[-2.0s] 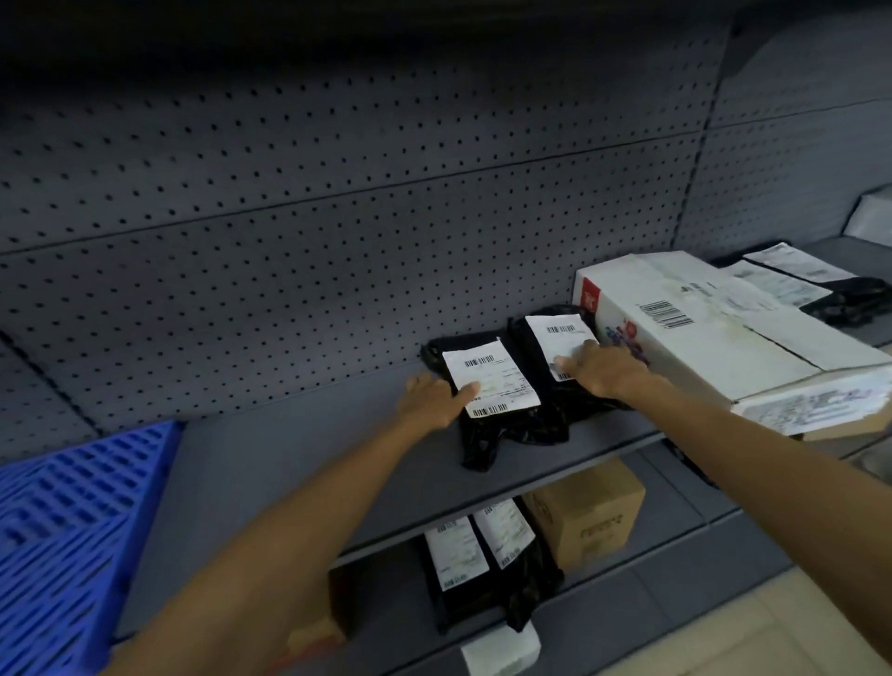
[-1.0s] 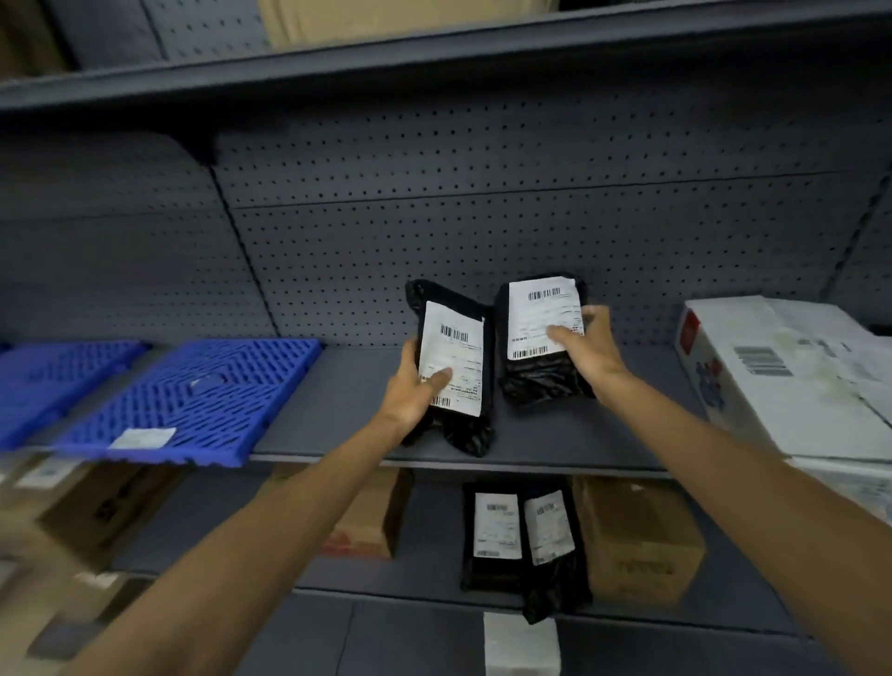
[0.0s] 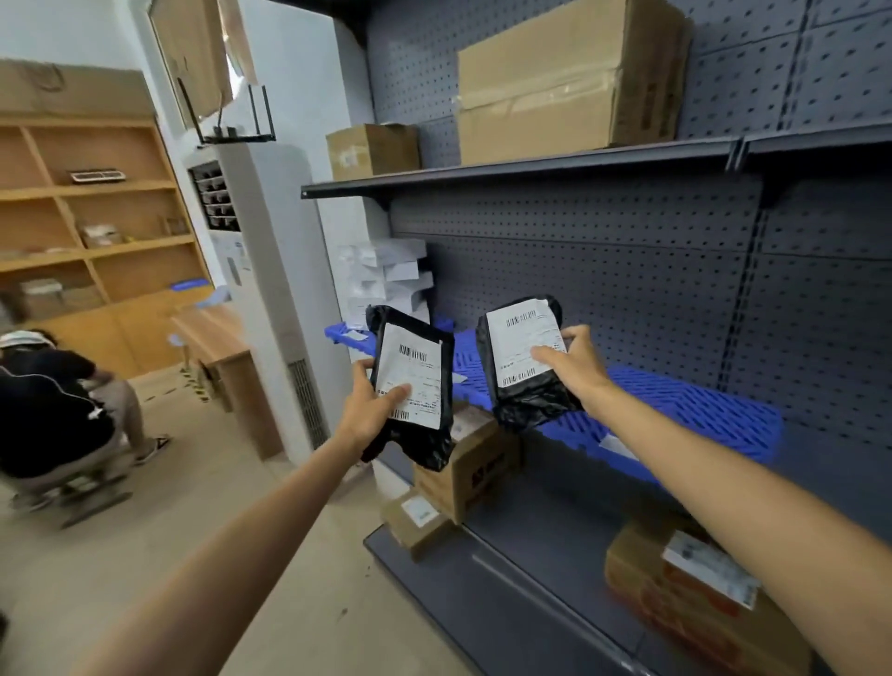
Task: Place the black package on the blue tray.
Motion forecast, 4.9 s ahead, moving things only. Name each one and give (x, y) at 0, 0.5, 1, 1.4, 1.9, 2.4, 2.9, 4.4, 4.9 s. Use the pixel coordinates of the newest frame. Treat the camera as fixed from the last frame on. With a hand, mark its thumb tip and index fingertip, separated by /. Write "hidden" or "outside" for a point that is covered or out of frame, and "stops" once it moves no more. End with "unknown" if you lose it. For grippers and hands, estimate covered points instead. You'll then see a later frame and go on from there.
black package with white label: (413, 383) (418, 324) (458, 323) (467, 343) (458, 335) stops
black package with white label: (527, 360) (495, 307) (514, 329) (519, 337) (514, 348) stops
left hand: (411, 387)/(383, 370) (414, 323)/(400, 318) (456, 319)/(447, 316) (464, 338)/(462, 336) (455, 323)/(465, 312) (553, 373)/(572, 365) outside unknown
right hand: (534, 348)/(559, 342) (499, 297)/(515, 294) (515, 317)/(530, 315) (517, 325)/(540, 330) (509, 340)/(534, 339) (588, 404)/(611, 390) outside unknown

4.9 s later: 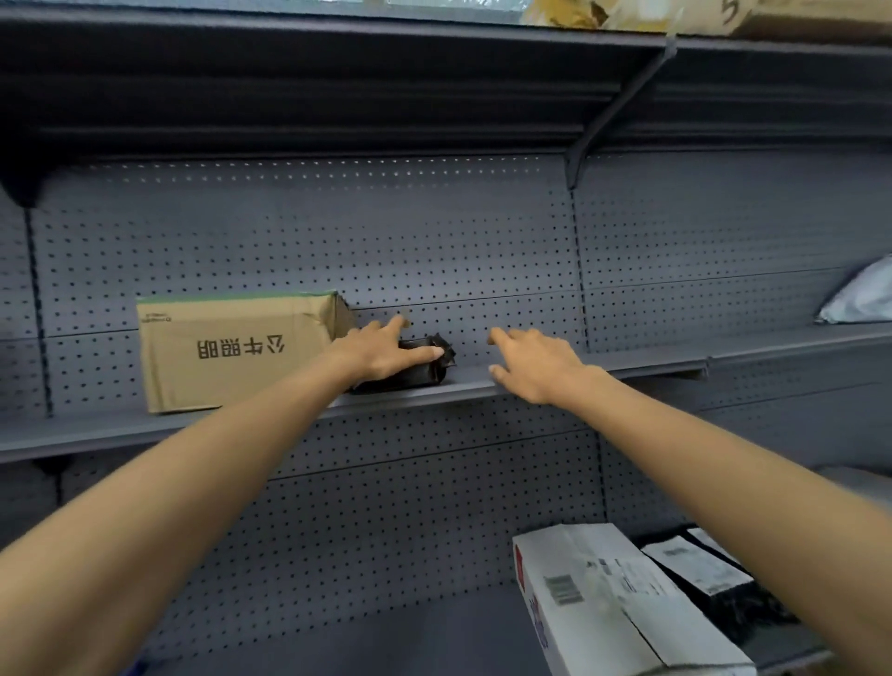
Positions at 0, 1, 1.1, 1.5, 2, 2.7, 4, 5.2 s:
black package with white label: (408, 367) (381, 411) (357, 455) outside outside outside outside outside
left hand: (442, 350)/(404, 319) (393, 530)/(360, 387) (369, 609)/(335, 438) outside unknown
right hand: (490, 360)/(495, 337) (494, 491)/(485, 451) (481, 535)/(470, 493) outside outside outside outside outside

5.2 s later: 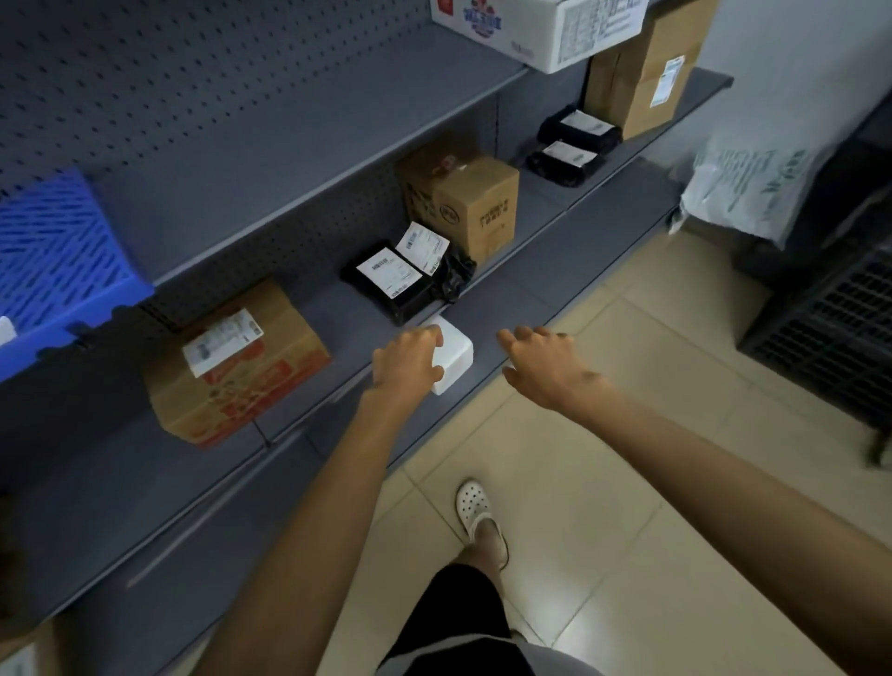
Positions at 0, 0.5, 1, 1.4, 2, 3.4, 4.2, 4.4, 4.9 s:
black package with white label: (387, 279) (387, 279) (387, 279) (392, 285) (407, 303) hidden outside outside outside
crinkled black package with white label: (432, 256) (432, 256) (432, 256) (434, 266) (449, 289) outside outside outside outside
left hand: (435, 368)/(436, 339) (420, 294)/(412, 278) (411, 295)/(385, 288) (408, 281)/(386, 304) (420, 297)/(395, 326) unknown
right hand: (505, 361)/(505, 335) (462, 276)/(454, 256) (437, 261)/(435, 235) (428, 268)/(445, 261) (439, 290)/(443, 273) outside outside outside outside

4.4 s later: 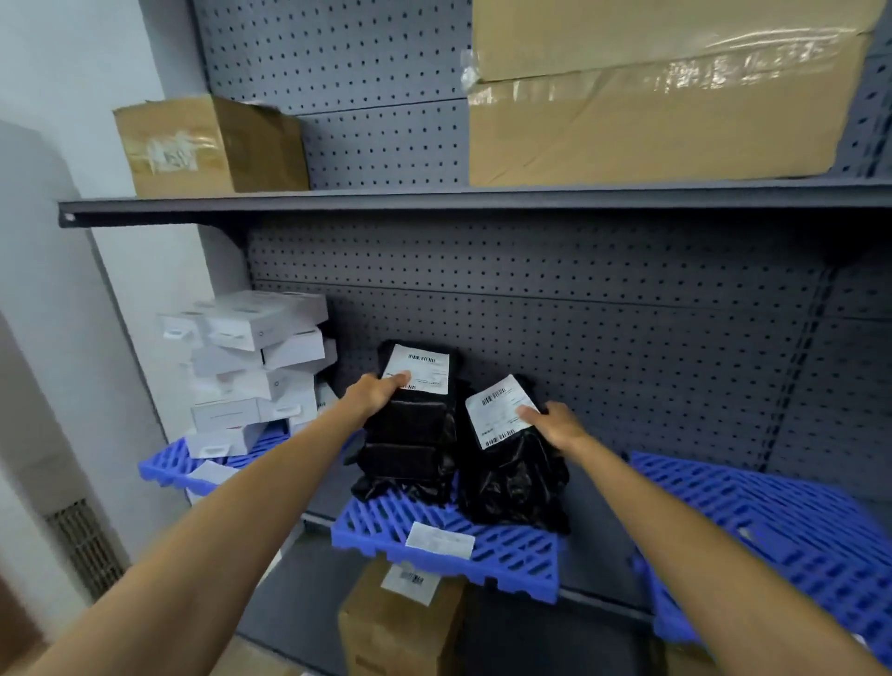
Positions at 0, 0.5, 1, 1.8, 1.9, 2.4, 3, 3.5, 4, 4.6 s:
left hand: (418, 364)/(377, 379) (403, 382)/(395, 350) (706, 544)/(709, 516) unknown
right hand: (519, 409)/(533, 420) (537, 439)/(556, 425) outside unknown

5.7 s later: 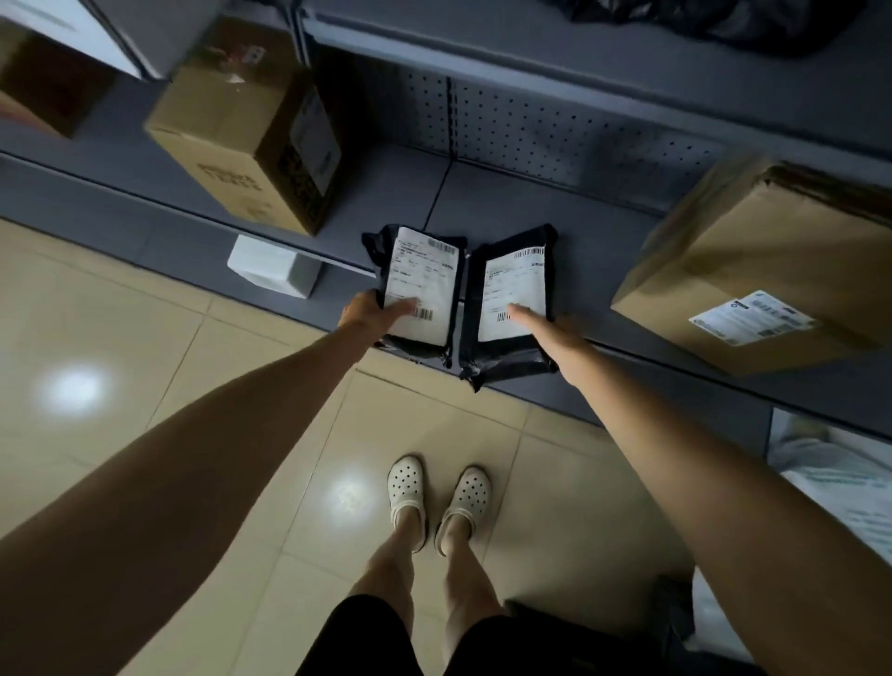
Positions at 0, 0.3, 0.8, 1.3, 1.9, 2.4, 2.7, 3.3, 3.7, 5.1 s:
small black package with white label: (420, 290) (294, 300) outside outside outside outside outside outside outside outside
gray-black package with white label: (510, 301) (398, 310) outside outside outside outside outside outside outside outside
left hand: (416, 297)/(395, 302) (287, 313)/(283, 310) outside outside outside outside outside outside outside outside
right hand: (505, 300)/(547, 311) (406, 334)/(429, 320) outside/(9, 350) outside outside outside outside outside outside outside

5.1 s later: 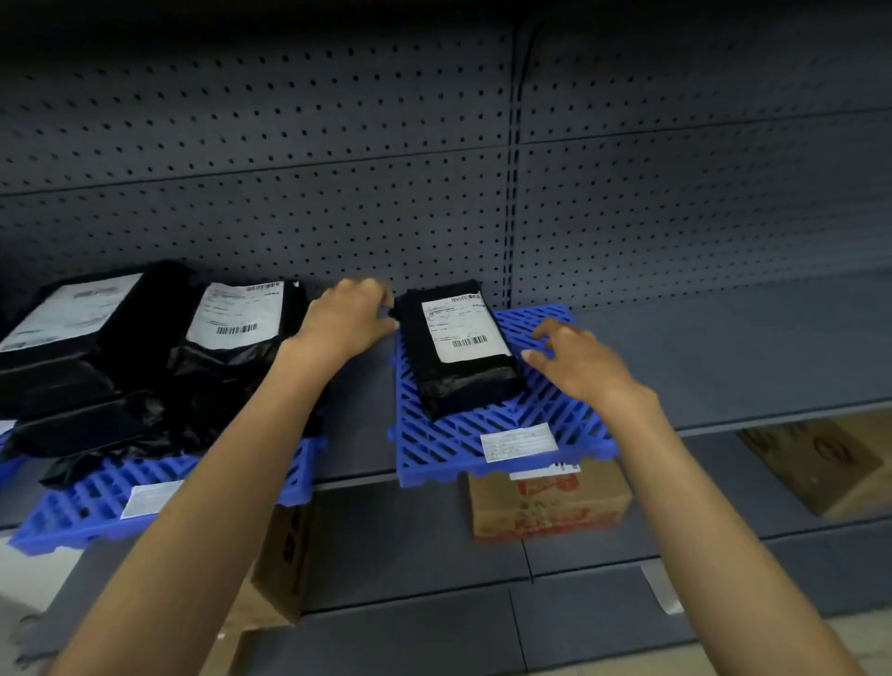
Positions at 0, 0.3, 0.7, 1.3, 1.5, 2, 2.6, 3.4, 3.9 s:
left hand: (395, 323)/(386, 305) (524, 336)/(517, 318) outside outside outside outside outside outside outside
right hand: (525, 347)/(537, 335) (667, 375)/(686, 357) outside outside outside outside outside outside outside

